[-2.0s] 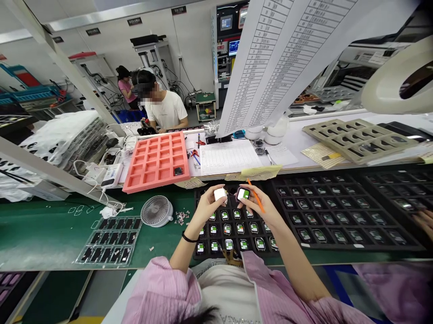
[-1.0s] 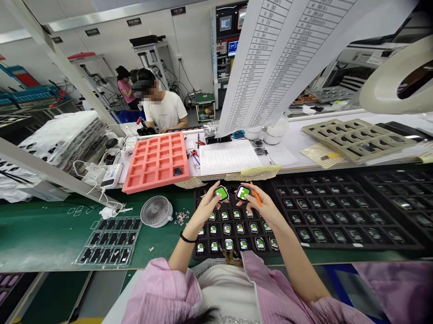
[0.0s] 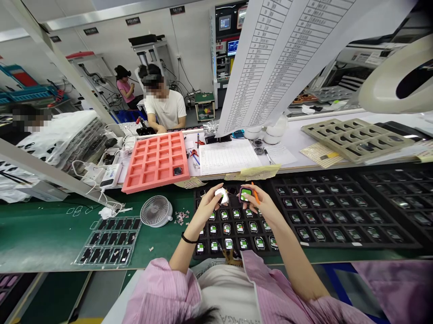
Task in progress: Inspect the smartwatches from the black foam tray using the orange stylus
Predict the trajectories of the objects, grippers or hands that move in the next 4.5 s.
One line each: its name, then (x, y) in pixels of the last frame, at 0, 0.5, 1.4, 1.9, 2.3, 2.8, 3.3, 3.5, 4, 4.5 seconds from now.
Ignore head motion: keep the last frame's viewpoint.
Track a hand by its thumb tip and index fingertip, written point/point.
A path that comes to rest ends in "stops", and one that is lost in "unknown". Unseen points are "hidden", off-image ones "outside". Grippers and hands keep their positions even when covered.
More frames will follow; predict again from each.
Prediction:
orange stylus: (256, 194) (255, 195) (249, 199) (255, 204) (253, 198) (287, 212) (289, 217) (292, 219) (289, 221) (283, 215)
white-cased smartwatch: (221, 195) (221, 195) (234, 204) (234, 204) (235, 204) (231, 195) stops
left hand: (223, 192)/(224, 183) (222, 192)/(222, 183) (236, 209)/(243, 194) (241, 211)/(242, 192) (242, 208)/(246, 191) (241, 204)/(237, 182) (241, 205)/(238, 184) stops
right hand: (243, 194)/(241, 187) (244, 195)/(241, 186) (237, 200)/(234, 188) (242, 203)/(235, 192) (240, 203)/(234, 186) (295, 202)/(265, 206) (287, 202)/(259, 207) (290, 205)/(261, 211) (286, 208)/(259, 214) (285, 202)/(258, 208)

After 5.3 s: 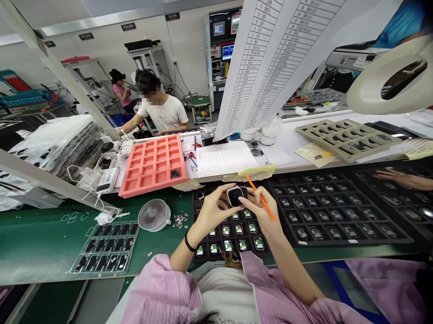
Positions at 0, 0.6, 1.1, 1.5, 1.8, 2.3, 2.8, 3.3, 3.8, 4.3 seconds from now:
orange stylus: (260, 197) (263, 198) (272, 197) (254, 195) (247, 189) (230, 206) (227, 209) (233, 201) (247, 192) (247, 193)
white-cased smartwatch: (234, 196) (221, 188) (216, 186) (209, 202) (211, 204) (211, 205) (211, 205) hidden hidden hidden
light-cased smartwatch: hidden (211, 217) (211, 217) (211, 217) (211, 217) (211, 217) (211, 216) (212, 197) (221, 194) (221, 193)
light-cased smartwatch: hidden (223, 216) (223, 216) (223, 216) (223, 216) (223, 216) (222, 215) (225, 202) (234, 195) (234, 194)
left hand: (243, 209)/(236, 186) (231, 195)/(222, 180) (218, 189)/(219, 181) (210, 201)/(212, 200) (208, 206)/(211, 203) (211, 222)/(214, 214) (212, 222)/(211, 212) (215, 199)/(211, 191) (223, 190)/(222, 184) (221, 189)/(222, 183)
right hand: (242, 199)/(258, 203) (245, 198)/(260, 204) (251, 198)/(269, 206) (244, 195)/(254, 202) (241, 184)/(243, 187) (227, 214)/(224, 214) (218, 212)/(219, 211) (225, 202)/(223, 197) (237, 192)/(231, 187) (237, 193)/(232, 184)

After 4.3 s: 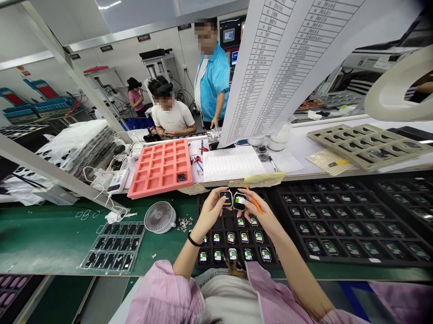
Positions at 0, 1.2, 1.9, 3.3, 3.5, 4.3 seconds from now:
left hand: (227, 195)/(228, 189) (231, 204)/(226, 185) (223, 195)/(225, 186) (229, 200)/(230, 193) (231, 204)/(229, 192) (227, 199)/(227, 190)

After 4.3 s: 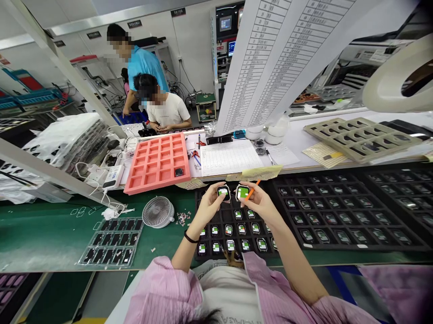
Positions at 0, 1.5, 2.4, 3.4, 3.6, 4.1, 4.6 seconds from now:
light-cased smartwatch: (223, 193) (225, 198) (226, 195) (224, 194) (224, 193) (223, 196) (234, 203)
left hand: (226, 192)/(225, 183) (226, 190)/(229, 189) (231, 194)/(230, 189) (228, 194)/(227, 186) (231, 197)/(228, 185) (226, 191)/(227, 187) (238, 209)/(240, 194)
right hand: (240, 198)/(239, 184) (243, 199)/(241, 184) (245, 195)/(243, 185) (248, 193)/(246, 184) stops

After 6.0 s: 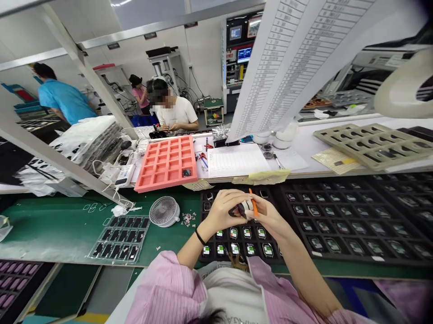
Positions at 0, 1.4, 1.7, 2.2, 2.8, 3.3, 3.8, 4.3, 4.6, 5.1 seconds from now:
orange stylus: (254, 202) (299, 220) (294, 218) (296, 207) (269, 201) (278, 196) (253, 196) (264, 207) (264, 208) hidden
light-cased smartwatch: (242, 210) (241, 206) (240, 206) (240, 200) (243, 197) (236, 191) (233, 201) (231, 204) (231, 204) hidden
light-cased smartwatch: (249, 208) (248, 204) (248, 204) (246, 198) (252, 195) (258, 193) (248, 201) (244, 203) (244, 203) hidden
light-cased smartwatch: (244, 217) (244, 217) (244, 217) (244, 217) (244, 217) (244, 217) (244, 217) (244, 217) (245, 217) (241, 205)
left hand: (249, 215)/(252, 200) (248, 213)/(249, 194) (248, 213)/(249, 194) (243, 208)/(247, 192) (253, 207)/(248, 187) (238, 190)/(236, 182) (234, 199)/(237, 197) (243, 221)/(244, 214) (245, 224)/(247, 213) (246, 210)/(242, 200)
right hand: (246, 211)/(240, 196) (287, 211)/(263, 215) (282, 210)/(259, 213) (282, 201)/(273, 207) (253, 198)/(266, 203) (261, 194)/(275, 202) (245, 196)/(252, 202) (259, 209)/(257, 213) (256, 211)/(256, 211) (256, 202)/(254, 206)

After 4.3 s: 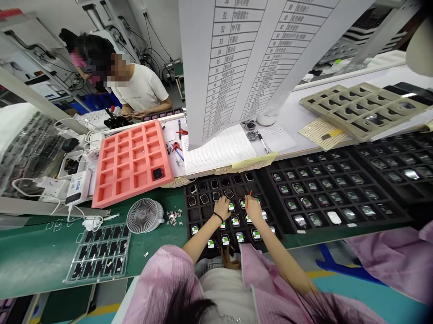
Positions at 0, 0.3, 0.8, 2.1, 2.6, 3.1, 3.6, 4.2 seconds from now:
orange stylus: (250, 194) (250, 194) hidden (261, 211) (266, 214) (263, 214) stops
light-cased smartwatch: (231, 206) (232, 207) (226, 202) (221, 216) (218, 228) (216, 211) (215, 211) (219, 216)
light-cased smartwatch: (243, 203) (243, 203) (242, 202) (239, 212) (245, 216) (239, 212) stops
left hand: (230, 211)/(230, 204) (232, 215)/(233, 203) (232, 207)/(226, 196) (222, 213)/(223, 201) (225, 248)/(223, 202) (223, 218)/(218, 194) (217, 212)/(217, 194) (217, 211)/(221, 199)
right hand: (245, 197)/(243, 201) (242, 199)/(242, 198) (241, 193)/(240, 196) (245, 213)/(241, 201) (253, 214)/(245, 203) (243, 220)/(241, 203) (241, 219)/(240, 204) (243, 212)/(240, 203)

